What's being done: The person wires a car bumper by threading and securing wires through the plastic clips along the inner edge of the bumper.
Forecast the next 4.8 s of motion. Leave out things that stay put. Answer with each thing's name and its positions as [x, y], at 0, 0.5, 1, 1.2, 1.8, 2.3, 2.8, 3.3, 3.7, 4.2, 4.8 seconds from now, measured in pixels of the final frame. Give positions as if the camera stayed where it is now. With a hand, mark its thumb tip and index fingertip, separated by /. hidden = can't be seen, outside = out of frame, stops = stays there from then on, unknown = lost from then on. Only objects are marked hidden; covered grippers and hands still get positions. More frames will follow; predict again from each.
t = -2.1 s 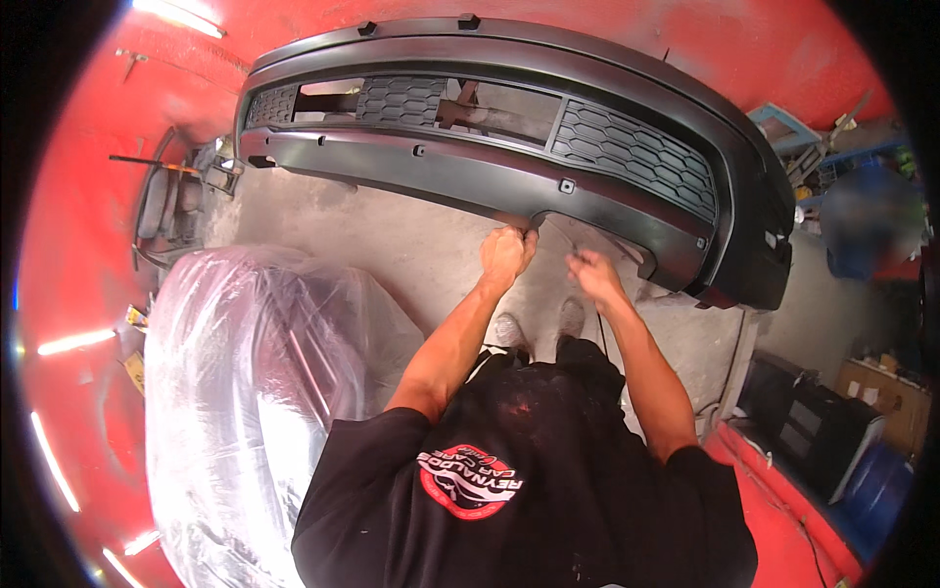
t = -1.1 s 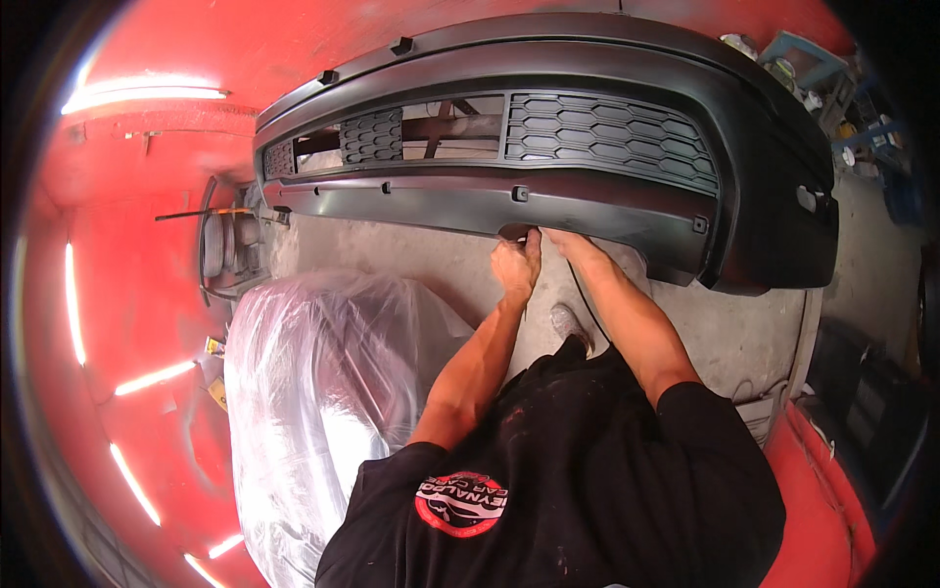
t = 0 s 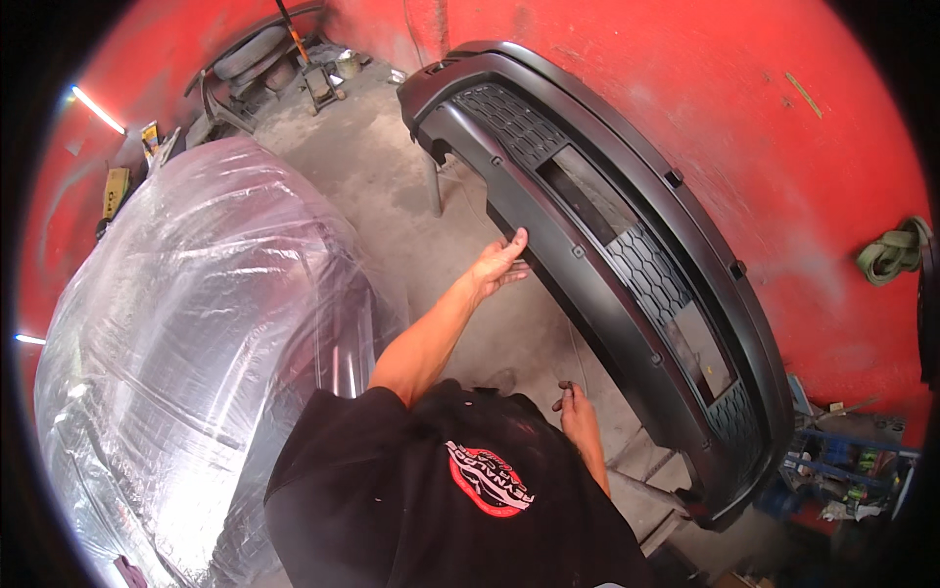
black zip tie: [564, 387] hidden hidden hidden hidden [552, 283] [551, 284] [534, 292] [505, 270] [494, 190] hidden
left hand: [522, 232]/[521, 243] [485, 203]/[490, 207] [513, 205]/[508, 228] [521, 198]/[501, 221] [504, 192]/[496, 203] [501, 207]/[493, 216] [497, 162]/[505, 197] [498, 161]/[506, 189] [503, 164]/[510, 200] [480, 169]/[480, 200] [437, 66]/[444, 68]
right hand: [568, 392]/[563, 385] [594, 253]/[573, 253] [592, 183]/[611, 194] [570, 202]/[594, 211] [540, 275]/[557, 284] [539, 272]/[549, 284] [539, 277]/[546, 290] [523, 286]/[530, 300] [492, 266]/[501, 275] [481, 186]/[497, 190] [489, 176]/[482, 196]

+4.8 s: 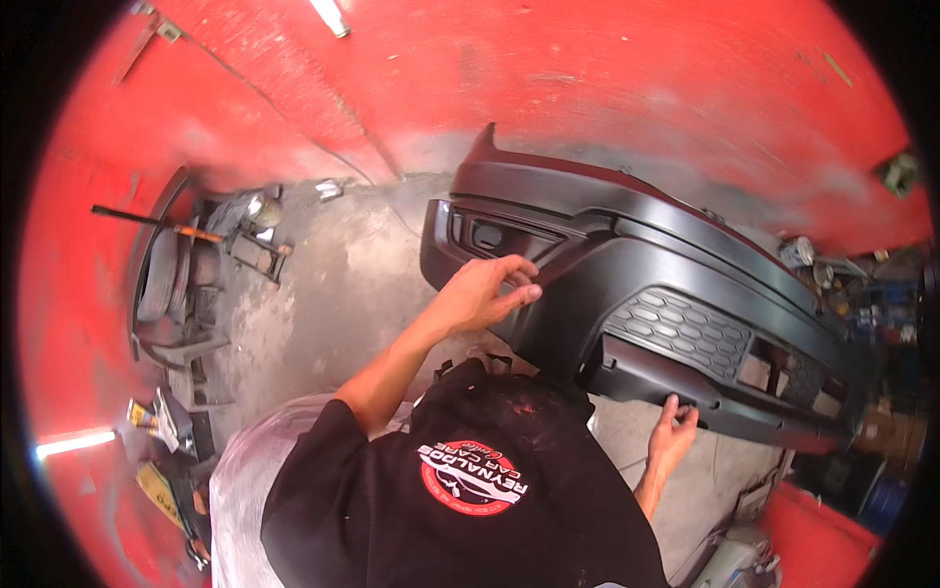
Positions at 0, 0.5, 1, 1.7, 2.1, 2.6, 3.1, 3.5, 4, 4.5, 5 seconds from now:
left hand: [536, 292]/[532, 276] [452, 217]/[452, 209] [482, 142]/[495, 122] [518, 178]/[528, 180] [464, 174]/[479, 189] [470, 163]/[474, 175] [477, 162]/[496, 170] [558, 193]/[561, 207] [732, 261]/[724, 276] [697, 215]/[675, 233] [698, 235]/[683, 255]
right hand: [675, 399]/[675, 417] [663, 415]/[662, 435] [576, 390]/[570, 404] [542, 383]/[535, 397] [506, 285]/[496, 323] [502, 215]/[492, 251] [515, 197]/[502, 234] [508, 201]/[489, 236] [511, 220]/[497, 233] [548, 227]/[531, 232] [658, 108]/[662, 164]

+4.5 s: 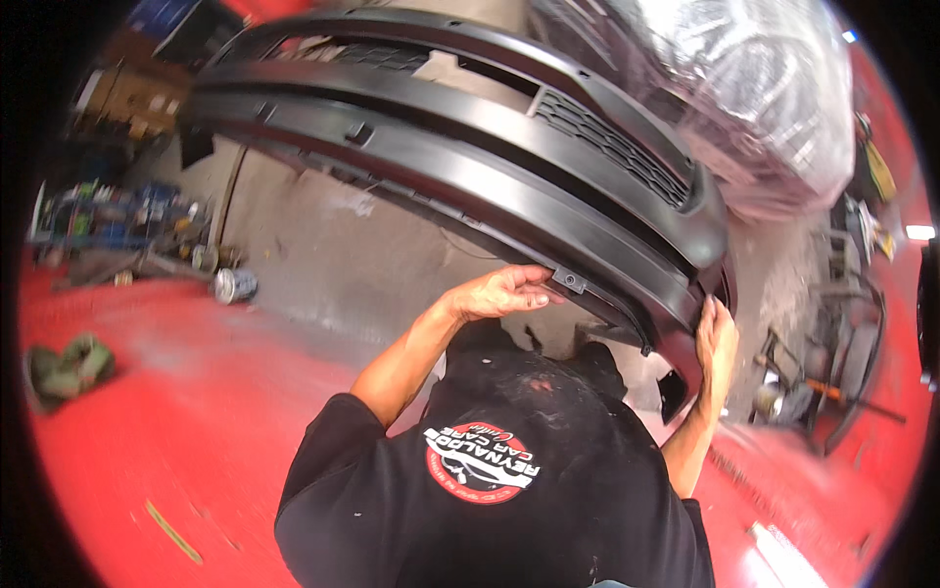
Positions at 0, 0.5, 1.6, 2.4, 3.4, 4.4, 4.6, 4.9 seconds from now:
black zip tie: hidden hidden [516, 355] [532, 305] [543, 274] [555, 280] [550, 277] [546, 276]
left hand: [547, 304]/[564, 287] [534, 281]/[541, 263] [520, 281]/[523, 282] [532, 237]/[533, 234] [547, 269]/[551, 264] [533, 277]/[534, 266] stops
right hand: [713, 302]/[710, 302] [771, 376]/[704, 339] [533, 344]/[526, 335] [528, 317]/[526, 310] [538, 283]/[542, 282] [569, 264]/[562, 266] [565, 255]/[563, 254] [558, 268]/[557, 261]

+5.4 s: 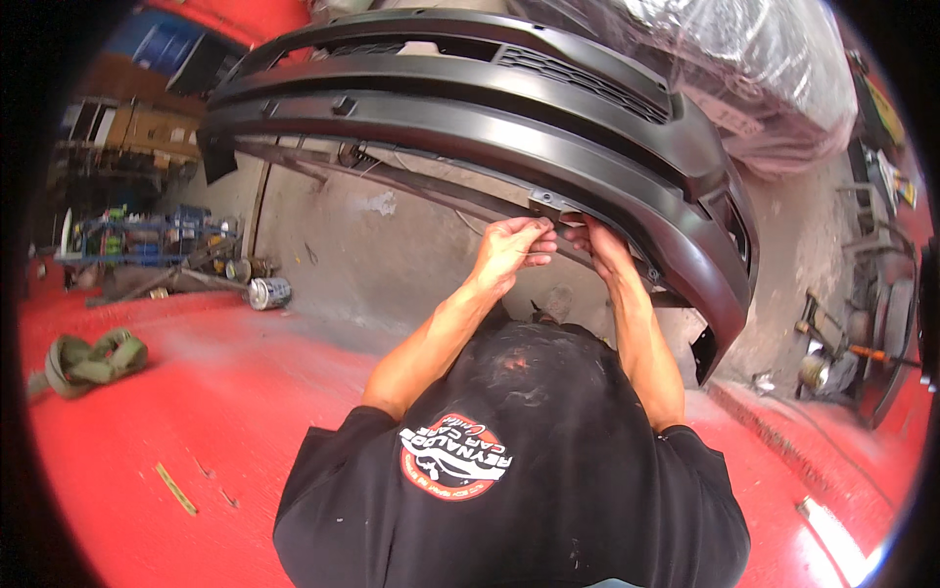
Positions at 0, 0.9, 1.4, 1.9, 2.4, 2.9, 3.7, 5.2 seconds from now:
black zip tie: [560, 223] [538, 214] [546, 203] [544, 231] [556, 240] [560, 240] [551, 227] [551, 222]
left hand: [542, 221]/[549, 229] [531, 222]/[531, 235] [533, 217]/[529, 230] [528, 222]/[529, 237] [538, 223]/[543, 224] stops
right hand: [578, 210]/[572, 213] [555, 212]/[564, 195] [564, 199]/[574, 191] [531, 229]/[529, 226] [558, 263]/[545, 262] [554, 263]/[550, 256] [548, 249]/[552, 238] [553, 243]/[553, 233]

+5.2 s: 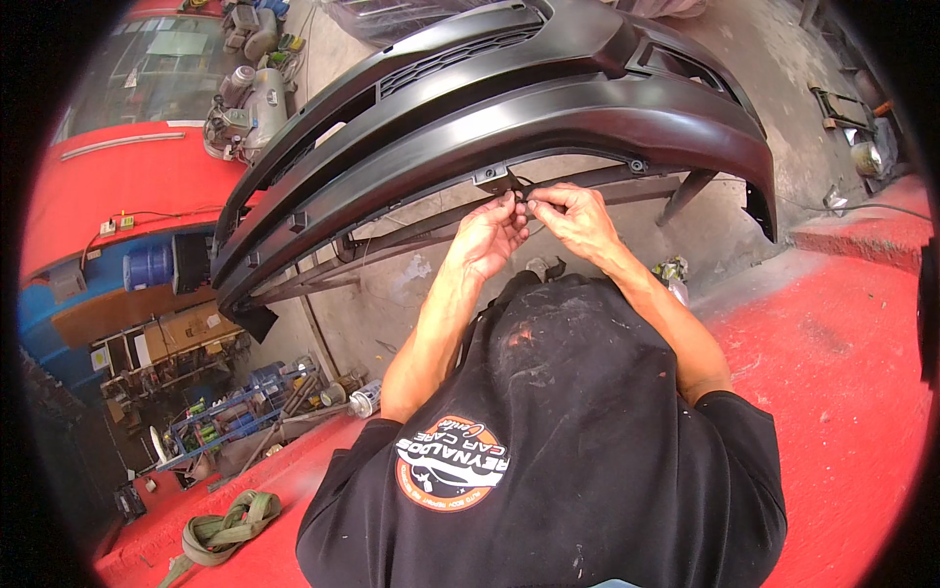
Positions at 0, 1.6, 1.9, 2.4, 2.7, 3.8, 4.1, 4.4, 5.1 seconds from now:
black zip tie: [524, 188] [515, 194] [515, 194] [513, 194] [516, 194] [526, 210] [533, 210] [531, 206] [521, 199]
left hand: [507, 196]/[516, 200] [505, 196]/[511, 202] [499, 198]/[508, 205] [500, 198]/[510, 207] [502, 203]/[508, 209] [536, 243]/[532, 239] [540, 248]/[538, 242] [535, 240]/[537, 232] [525, 216]/[521, 212]
right hand: [538, 205]/[534, 196] [533, 205]/[529, 199] [528, 207]/[526, 203] [533, 203]/[529, 204] [528, 203]/[528, 199] [541, 178]/[542, 173] [537, 177]/[535, 166] [540, 179]/[539, 171] [549, 181]/[540, 179]

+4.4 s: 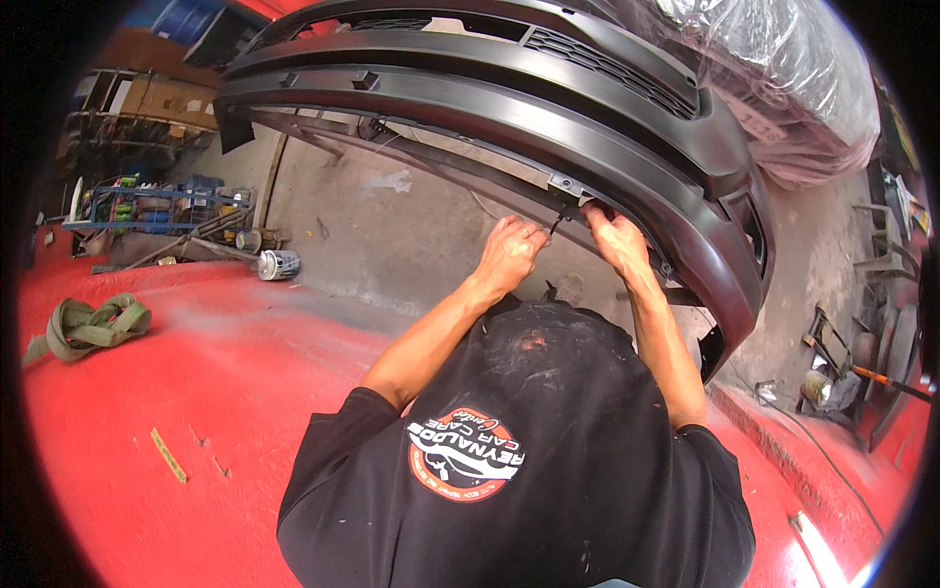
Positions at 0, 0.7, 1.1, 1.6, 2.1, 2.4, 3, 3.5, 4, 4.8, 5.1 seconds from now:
left hand: [539, 246]/[546, 241] [556, 227]/[557, 222] [556, 252]/[558, 246] [563, 220]/[558, 210] [562, 219]/[557, 213] [566, 207]/[556, 206] [567, 210]/[562, 211] [563, 211]/[570, 211] [535, 258]/[529, 272] [528, 247]/[534, 235] [544, 235]/[543, 224]
right hand: [587, 208]/[587, 200] [590, 215]/[583, 206] [563, 235]/[562, 244] [559, 240]/[554, 245] [554, 247]/[552, 249] [559, 245]/[556, 241] [564, 235]/[561, 234] [562, 234]/[556, 226] [588, 276]/[588, 262] [585, 247]/[586, 241] [594, 258]/[595, 255]

